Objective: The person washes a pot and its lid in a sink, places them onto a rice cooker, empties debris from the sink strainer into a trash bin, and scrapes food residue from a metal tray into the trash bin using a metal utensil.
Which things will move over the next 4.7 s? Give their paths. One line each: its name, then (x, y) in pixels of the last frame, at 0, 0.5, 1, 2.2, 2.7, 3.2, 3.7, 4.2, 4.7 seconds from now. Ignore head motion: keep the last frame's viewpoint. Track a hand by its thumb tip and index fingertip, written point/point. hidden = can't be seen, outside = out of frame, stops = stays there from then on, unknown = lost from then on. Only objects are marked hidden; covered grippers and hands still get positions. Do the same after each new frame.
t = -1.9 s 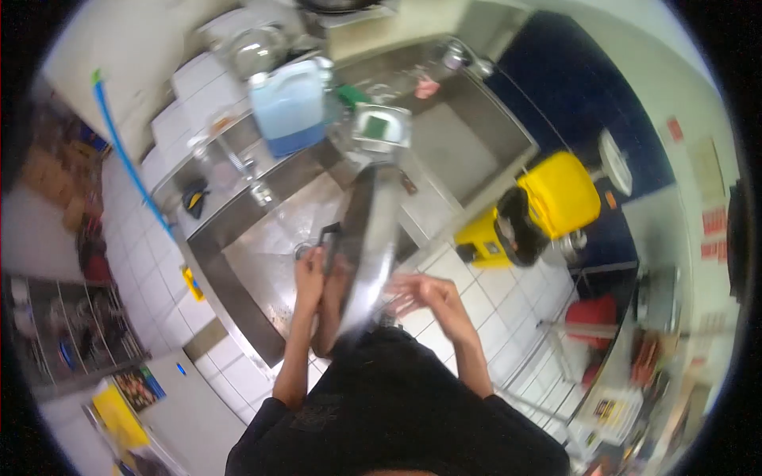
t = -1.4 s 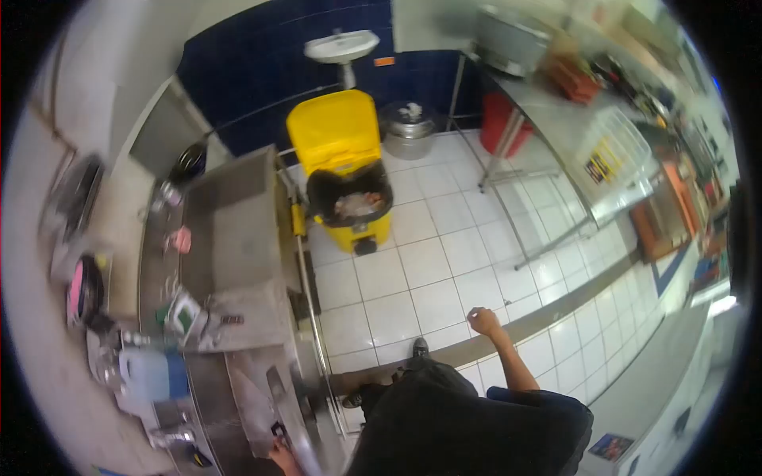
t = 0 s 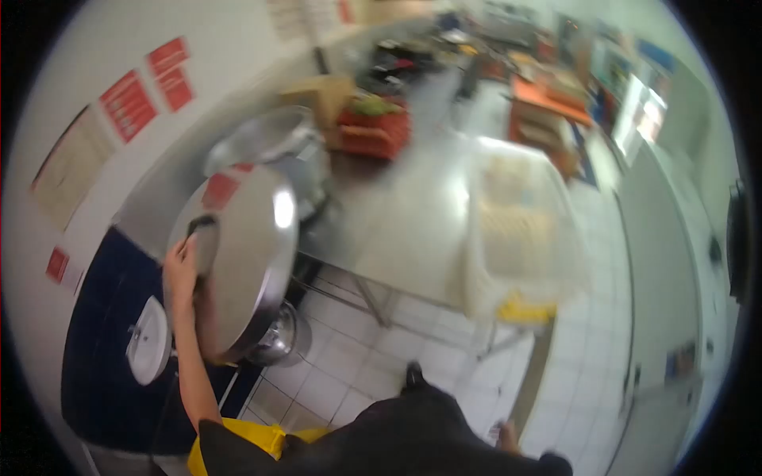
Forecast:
large round steel lid with black handle: (232, 262) (233, 137) (259, 146) (258, 146) (258, 146) (258, 146) hidden hidden hidden
left hand: (192, 238)/(191, 239) (225, 111)/(219, 117) (250, 122)/(245, 126) (223, 187)/(230, 173) (195, 186)/(193, 187) (317, 217)/(320, 214) (428, 258)/(430, 267) (470, 359)/(469, 357) outside
right hand: (495, 419)/(492, 419) (474, 361)/(472, 363) (415, 372)/(408, 376) (418, 273)/(418, 280) (390, 226)/(392, 234) (414, 293)/(415, 296) (450, 399)/(452, 400) outside (354, 475)/(353, 472)

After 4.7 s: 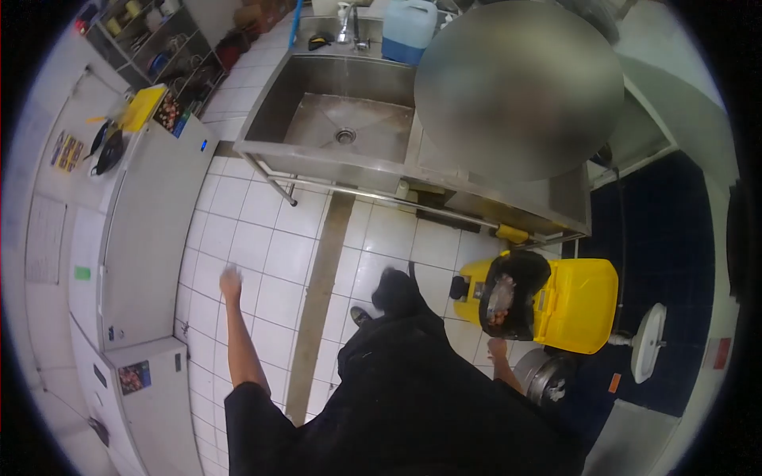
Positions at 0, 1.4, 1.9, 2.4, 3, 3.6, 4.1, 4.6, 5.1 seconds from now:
small round sink strainer: hidden (542, 150) hidden hidden (514, 164) (538, 166) (546, 172) (547, 182) (582, 198)
left hand: (235, 270)/(235, 270) (471, 122)/(475, 120) (500, 184)/(499, 182) (505, 181)/(504, 177) (505, 175)/(507, 172) (530, 169)/(532, 168) (540, 177)/(541, 175) (541, 186)/(544, 184) (576, 203)/(579, 203)
right hand: (489, 338)/(489, 338) (492, 273)/(486, 278) (569, 210)/(574, 226) (571, 208)/(575, 222) (571, 208)/(575, 222) (574, 213)/(575, 226) (460, 358)/(458, 359) (417, 356)/(414, 355) (426, 353)/(422, 351)

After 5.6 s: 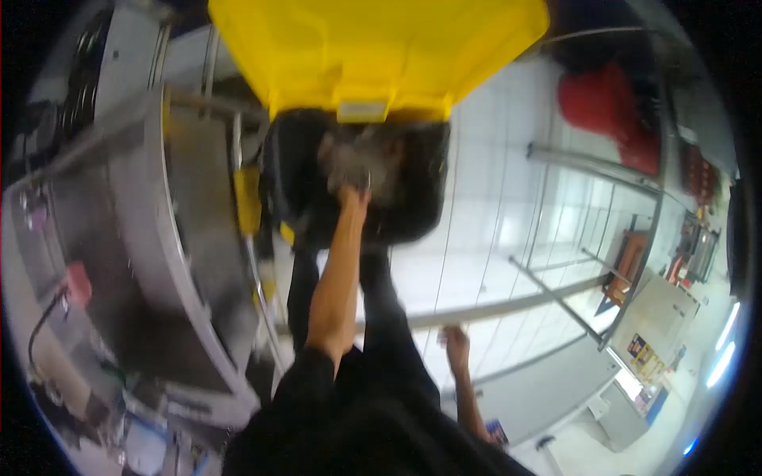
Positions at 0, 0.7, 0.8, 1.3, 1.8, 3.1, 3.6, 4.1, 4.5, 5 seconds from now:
small round sink strainer: (354, 181) (155, 257) (163, 244) (167, 239) (167, 239) (167, 239) (167, 239) hidden hidden hidden
left hand: (345, 174)/(352, 174) (156, 258)/(161, 260) (167, 243)/(169, 245) (136, 335)/(139, 329) (232, 461)/(228, 453) (271, 460)/(272, 455) (269, 461)/(266, 463) outside (452, 413)/(449, 406) (608, 387)/(612, 385)
right hand: (449, 332)/(443, 332) (122, 275)/(117, 269) (129, 269)/(126, 262) (135, 268)/(137, 263) (275, 363)/(288, 359) (207, 462)/(208, 459) (258, 451)/(258, 448) (383, 460)/(388, 453) (516, 405)/(515, 400) (491, 433)/(488, 431)

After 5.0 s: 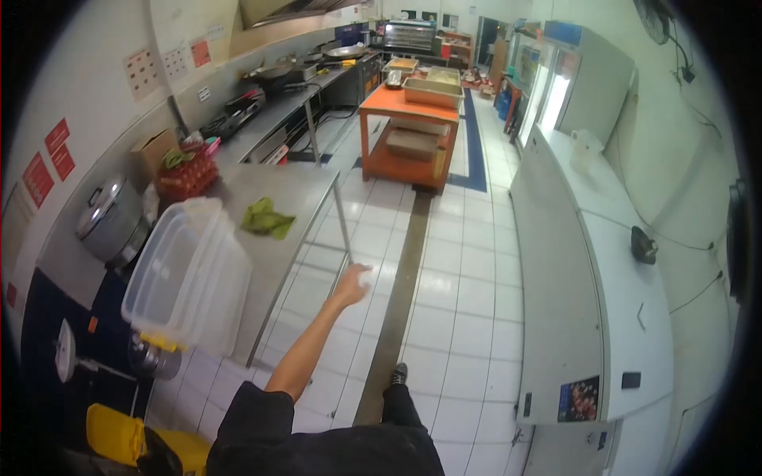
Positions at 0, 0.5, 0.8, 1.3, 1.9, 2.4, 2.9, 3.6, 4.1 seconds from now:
left hand: (368, 286)/(364, 275) (336, 329)/(334, 333) (339, 258)/(337, 265) (364, 125)/(364, 129) (330, 93)/(328, 94) (329, 87)/(328, 89) (328, 71)/(328, 72) stops
right hand: (497, 464)/(492, 467) (451, 220)/(448, 223) (444, 194)/(445, 198) (410, 143)/(413, 147) (356, 93)/(357, 96) (351, 80)/(352, 82) (350, 75)/(350, 76) (345, 60)/(345, 62) (343, 67)/(343, 66)

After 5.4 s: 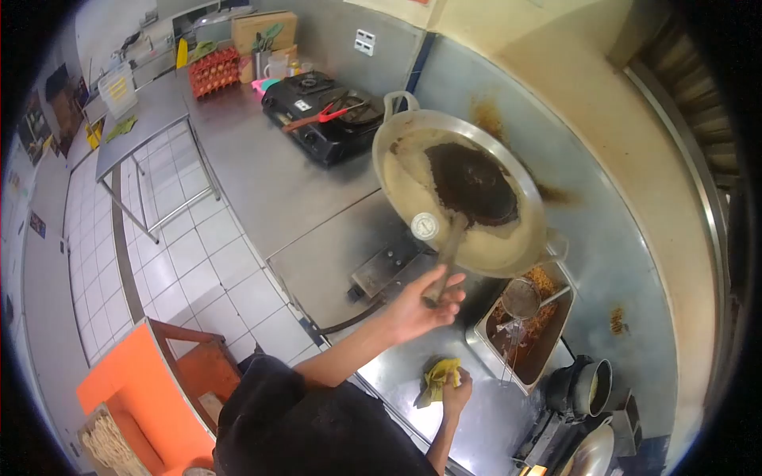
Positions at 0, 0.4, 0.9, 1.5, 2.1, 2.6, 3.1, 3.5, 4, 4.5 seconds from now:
large skimmer with wooden handle: (458, 224) (473, 230) (467, 228) (453, 217) (451, 211) (448, 211) (449, 214) (445, 207) (457, 215) (455, 214)
left hand: (440, 270)/(462, 279) (492, 320)/(494, 324) (386, 348)/(399, 357) (227, 355)/(226, 358) (249, 330)/(250, 333) (245, 336)/(248, 340) (256, 339)/(258, 343) (251, 340)/(254, 345) (269, 338)/(271, 340) (316, 383)/(312, 380)
right hand: (450, 373)/(461, 370) (502, 341)/(476, 334) (467, 304)/(452, 292) (430, 284)/(415, 270) (421, 283)/(406, 268) (417, 275)/(401, 261) (424, 277)/(405, 262) (419, 261)/(400, 250) (452, 284)/(432, 273) (506, 380)/(503, 378)

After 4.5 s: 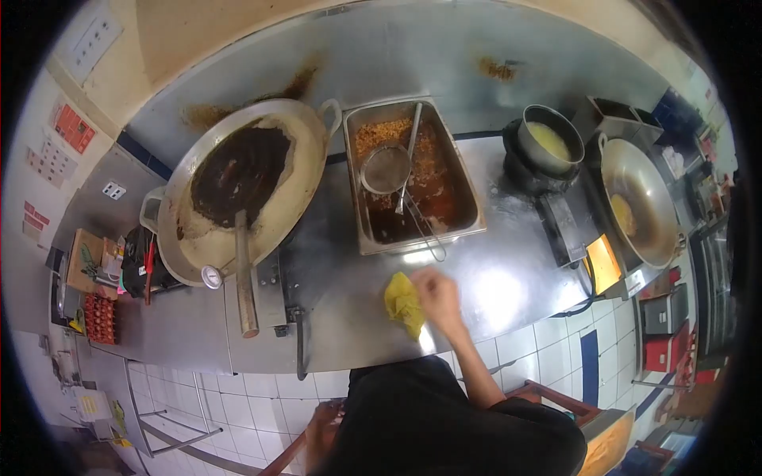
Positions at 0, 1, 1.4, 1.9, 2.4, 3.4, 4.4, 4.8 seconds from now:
small wire mesh strainer: (386, 169) (377, 165) (391, 176) (402, 196) (425, 216) (432, 232) (434, 275) (434, 275)
rectangular metal tray with oily food residue: (411, 178) (411, 178) (418, 174) (436, 194) (437, 209) (441, 231) (436, 243) (461, 262)
left hand: (342, 405)/(342, 404) (381, 239)/(392, 241) (392, 251)/(400, 261) (400, 268)/(403, 271) (421, 296)/(425, 294) (416, 327)/(416, 329) (351, 309)/(359, 316) (361, 298)/(360, 310)
right hand: (414, 279)/(413, 276) (476, 278)/(471, 284) (454, 226)/(446, 233) (467, 254)/(464, 266) (513, 287)/(505, 291) (457, 280)/(460, 296) (517, 191)/(516, 200) (548, 237)/(546, 251)

